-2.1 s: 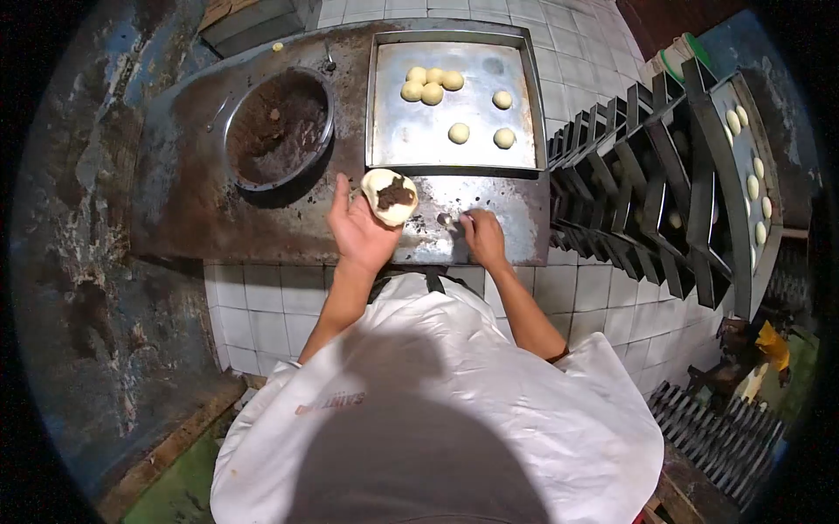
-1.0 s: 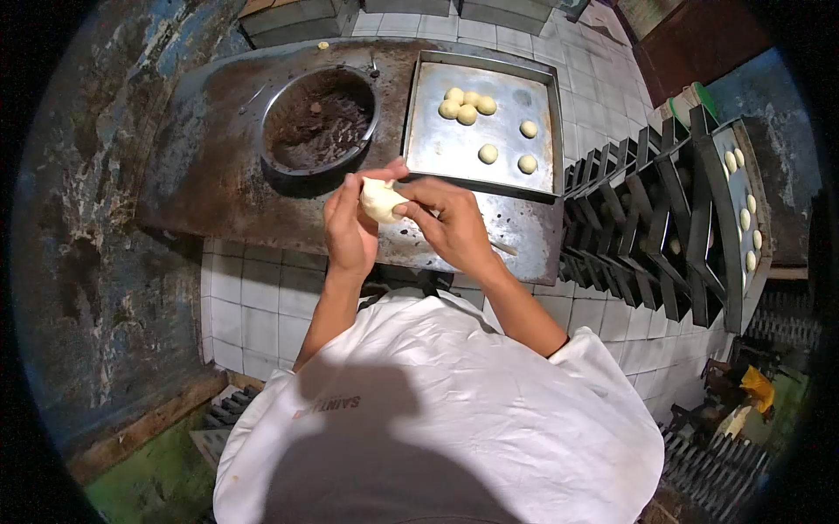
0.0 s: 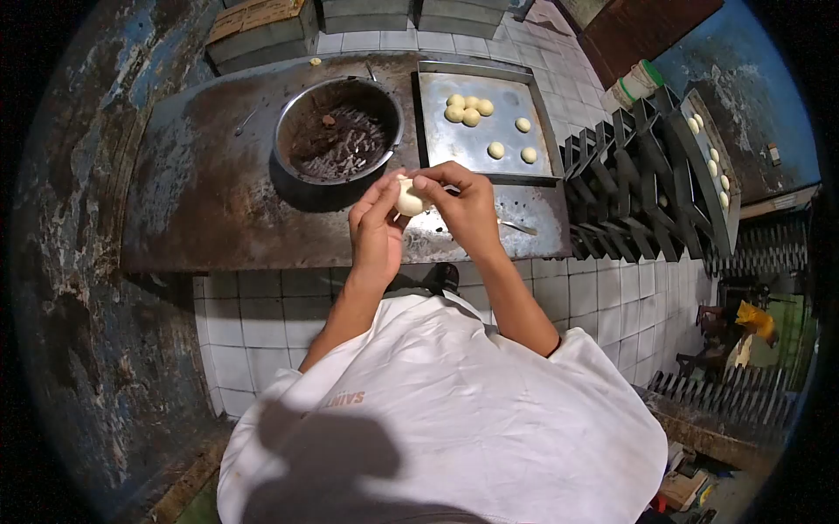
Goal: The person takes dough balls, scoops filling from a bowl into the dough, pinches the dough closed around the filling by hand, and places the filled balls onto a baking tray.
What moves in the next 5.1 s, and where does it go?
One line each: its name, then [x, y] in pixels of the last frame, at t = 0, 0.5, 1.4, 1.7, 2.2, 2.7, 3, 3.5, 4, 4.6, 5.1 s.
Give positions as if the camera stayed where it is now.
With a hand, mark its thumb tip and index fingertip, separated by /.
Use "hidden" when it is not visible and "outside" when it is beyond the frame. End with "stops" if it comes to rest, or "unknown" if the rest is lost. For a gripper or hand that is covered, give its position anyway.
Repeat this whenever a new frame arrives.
small metal spoon: [514, 225] [514, 225] [514, 225] [514, 225] [514, 225] [514, 225] [514, 225] [502, 227] [412, 129] [361, 132] [372, 152]
pale dough ball: [409, 196] [418, 193] [476, 182] [453, 150] [438, 134] [459, 147] stops
pale dough ball: [471, 117] [471, 117] [471, 117] [471, 117] [471, 117] [494, 116] [519, 146] [472, 176] [338, 214] [297, 227] [346, 182]
left hand: [390, 184]/[402, 171] [406, 171]/[422, 166] [467, 167]/[471, 163] [394, 232]/[395, 232] [399, 248]/[399, 247] [452, 155]/[448, 155] [520, 139]/[515, 138] [450, 157]/[465, 158] [316, 195]/[323, 196] [267, 224]/[281, 216] [319, 171]/[328, 165]
right hand: [413, 195]/[414, 181] [421, 185]/[424, 174] [490, 167]/[475, 166] [462, 166]/[456, 141] [442, 138]/[434, 124] [502, 114]/[502, 108] [537, 125]/[519, 131] [499, 209]/[506, 206] [413, 134]/[408, 125] [360, 133]/[361, 130] [384, 142]/[393, 143]

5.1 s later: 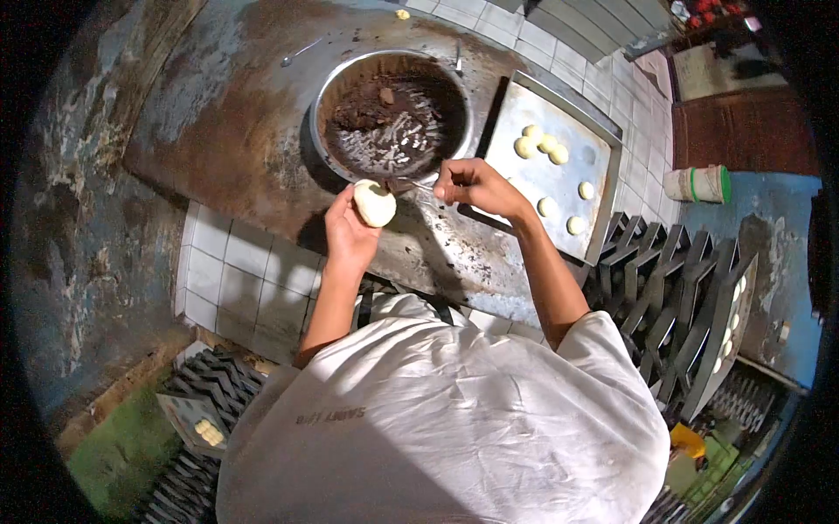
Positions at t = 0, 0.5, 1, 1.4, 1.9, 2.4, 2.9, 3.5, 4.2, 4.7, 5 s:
small metal spoon: [418, 185] [507, 280] [512, 285] [515, 289] stops
pale dough ball: [375, 203] [509, 253] [533, 286] [519, 286] [465, 317] [413, 319] [412, 291] [521, 258] [596, 158] stops
left hand: [348, 186]/[362, 179] [493, 234]/[515, 231] [529, 284]/[529, 270] [515, 298]/[517, 268] [463, 334]/[496, 302] [392, 322]/[433, 327] [393, 297]/[418, 284] [530, 231]/[536, 245] [537, 225]/[537, 219] [519, 222]/[514, 223] [530, 217]/[529, 218]
right hand: [436, 193]/[446, 196] [519, 299]/[517, 299] [542, 311]/[544, 277] [543, 308]/[544, 291] [471, 332]/[479, 314] [424, 322]/[433, 310] [425, 308]/[432, 293] [535, 274]/[546, 250] [586, 166]/[603, 151] [593, 144]/[604, 140] [565, 163]/[573, 157]

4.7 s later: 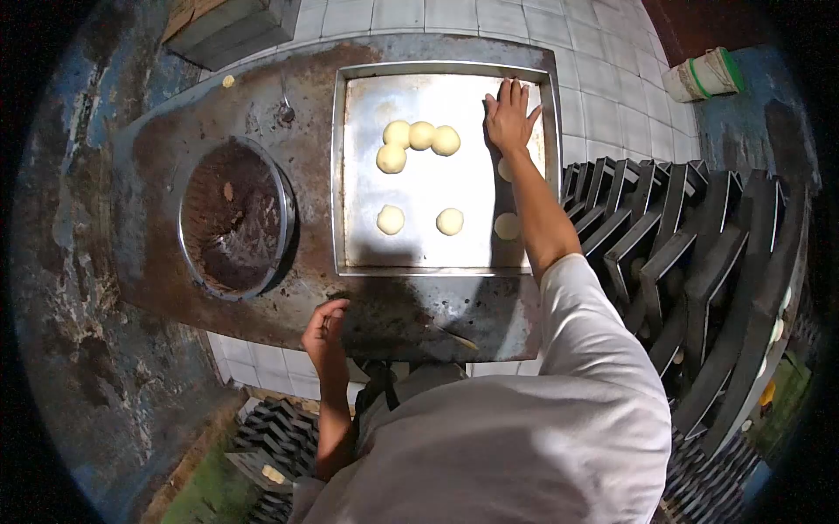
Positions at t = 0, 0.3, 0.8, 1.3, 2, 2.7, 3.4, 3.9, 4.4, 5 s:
small metal spoon: [451, 335] [451, 335] [451, 335] [374, 288] [266, 213] [277, 183] [228, 318] [427, 316] hidden hidden
pale dough ball: [446, 140] [445, 142] [431, 281] [372, 330] [207, 312] [202, 323] [214, 336] [311, 372] [361, 400] [253, 425]
left hand: [338, 311]/[345, 306] [346, 303]/[353, 298] [413, 284]/[427, 276] [339, 323]/[365, 319] [190, 324]/[194, 304] [188, 333]/[192, 318] [192, 338]/[196, 326] [264, 368]/[286, 359] [348, 404]/[348, 376] [235, 423]/[239, 404]
right hand: [494, 97]/[511, 83] [445, 155]/[453, 142] [462, 303]/[437, 279] [422, 317]/[398, 317] [246, 221]/[251, 215] [258, 187]/[273, 182] [212, 343]/[222, 341] [425, 344]/[426, 343] [364, 430]/[348, 394] [270, 439]/[264, 427]

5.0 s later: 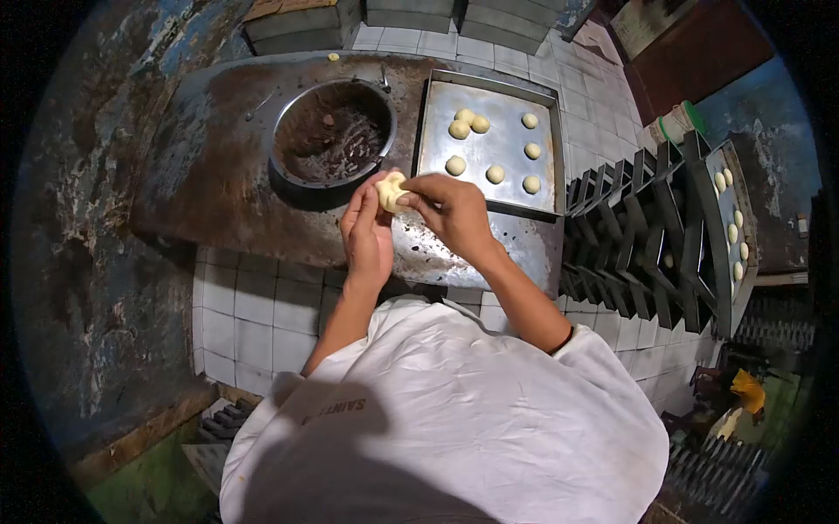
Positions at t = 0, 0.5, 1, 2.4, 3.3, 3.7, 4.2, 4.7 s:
pale dough ball: [392, 193] [340, 186] [338, 190] [482, 180] [493, 146] [497, 136] stops
pale dough ball: [480, 124] [480, 124] [480, 124] [480, 124] [482, 119] [500, 155] [494, 199] [386, 194]
left hand: [370, 190]/[384, 174] [314, 172]/[323, 166] [305, 177]/[325, 167] [475, 167]/[476, 165] [379, 222]/[381, 226] [442, 173]/[444, 177] [512, 180]/[512, 177] [375, 170]/[383, 172]
right hand: [408, 205]/[410, 188] [332, 199]/[327, 181] [328, 192]/[329, 182] [488, 173]/[481, 171] [482, 120]/[487, 111] [511, 145]/[502, 149] [505, 183]/[498, 197] [486, 244]/[493, 238]

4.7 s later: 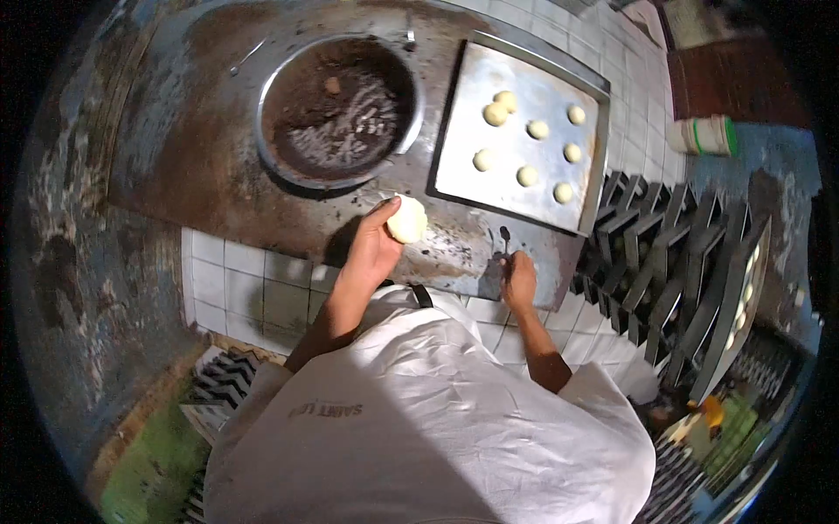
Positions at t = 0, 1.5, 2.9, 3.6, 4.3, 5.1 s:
small metal spoon: [506, 249] [424, 218] hidden [506, 268] stops
pale dough ball: [405, 219] [401, 206] [431, 253] [357, 252] [339, 248] [495, 191]
left hand: [395, 198]/[404, 194] [373, 200]/[390, 187] [429, 279]/[419, 240] [328, 248]/[342, 230] [308, 247]/[332, 233] [504, 153]/[516, 179]
right hand: [504, 263]/[512, 258] [427, 233]/[433, 231] [457, 292]/[463, 272] [361, 296]/[361, 270] [341, 292]/[336, 270] [511, 195]/[530, 172]

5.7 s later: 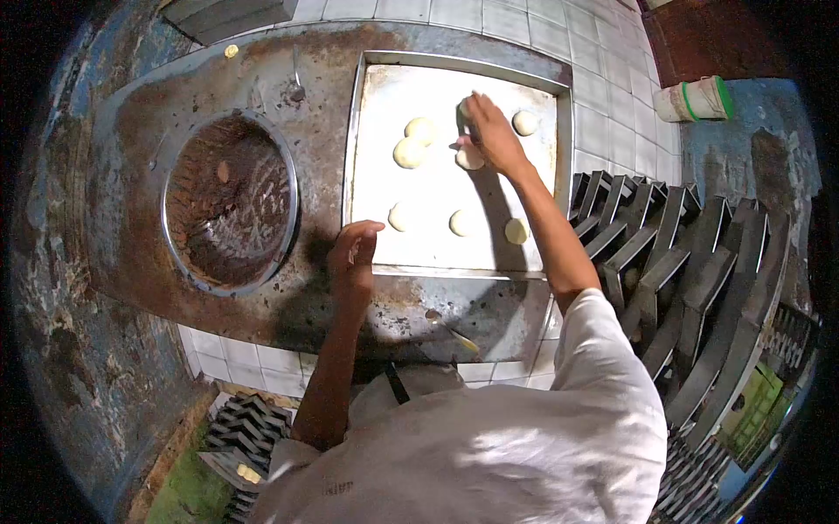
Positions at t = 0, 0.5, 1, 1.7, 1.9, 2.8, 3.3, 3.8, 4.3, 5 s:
small metal spoon: [452, 331] [452, 331] [452, 331] [417, 314] [255, 230] [257, 199] [303, 327] [445, 318] [452, 337] [452, 337]
pale dough ball: [468, 107] [457, 94] [472, 111] stops
pale dough ball: [409, 152] [409, 149] [391, 206] [266, 307] [214, 315] [196, 327] [273, 319] [382, 352] [364, 364] [227, 442]
left hand: [373, 234]/[379, 228] [424, 172]/[423, 154] [385, 203]/[392, 195] [232, 294]/[243, 285] [178, 304]/[191, 297] [164, 331]/[171, 321] [223, 331]/[239, 323] [320, 364]/[381, 355] [358, 395]/[362, 364] [203, 484]/[196, 466]
right hand: [460, 134]/[471, 99] [451, 107]/[452, 85] [443, 156]/[427, 155] [416, 350]/[417, 341] [268, 275]/[251, 245] [254, 221]/[263, 214] [304, 366]/[298, 355] [450, 341]/[452, 327] [377, 405]/[369, 378] [218, 481]/[226, 469]

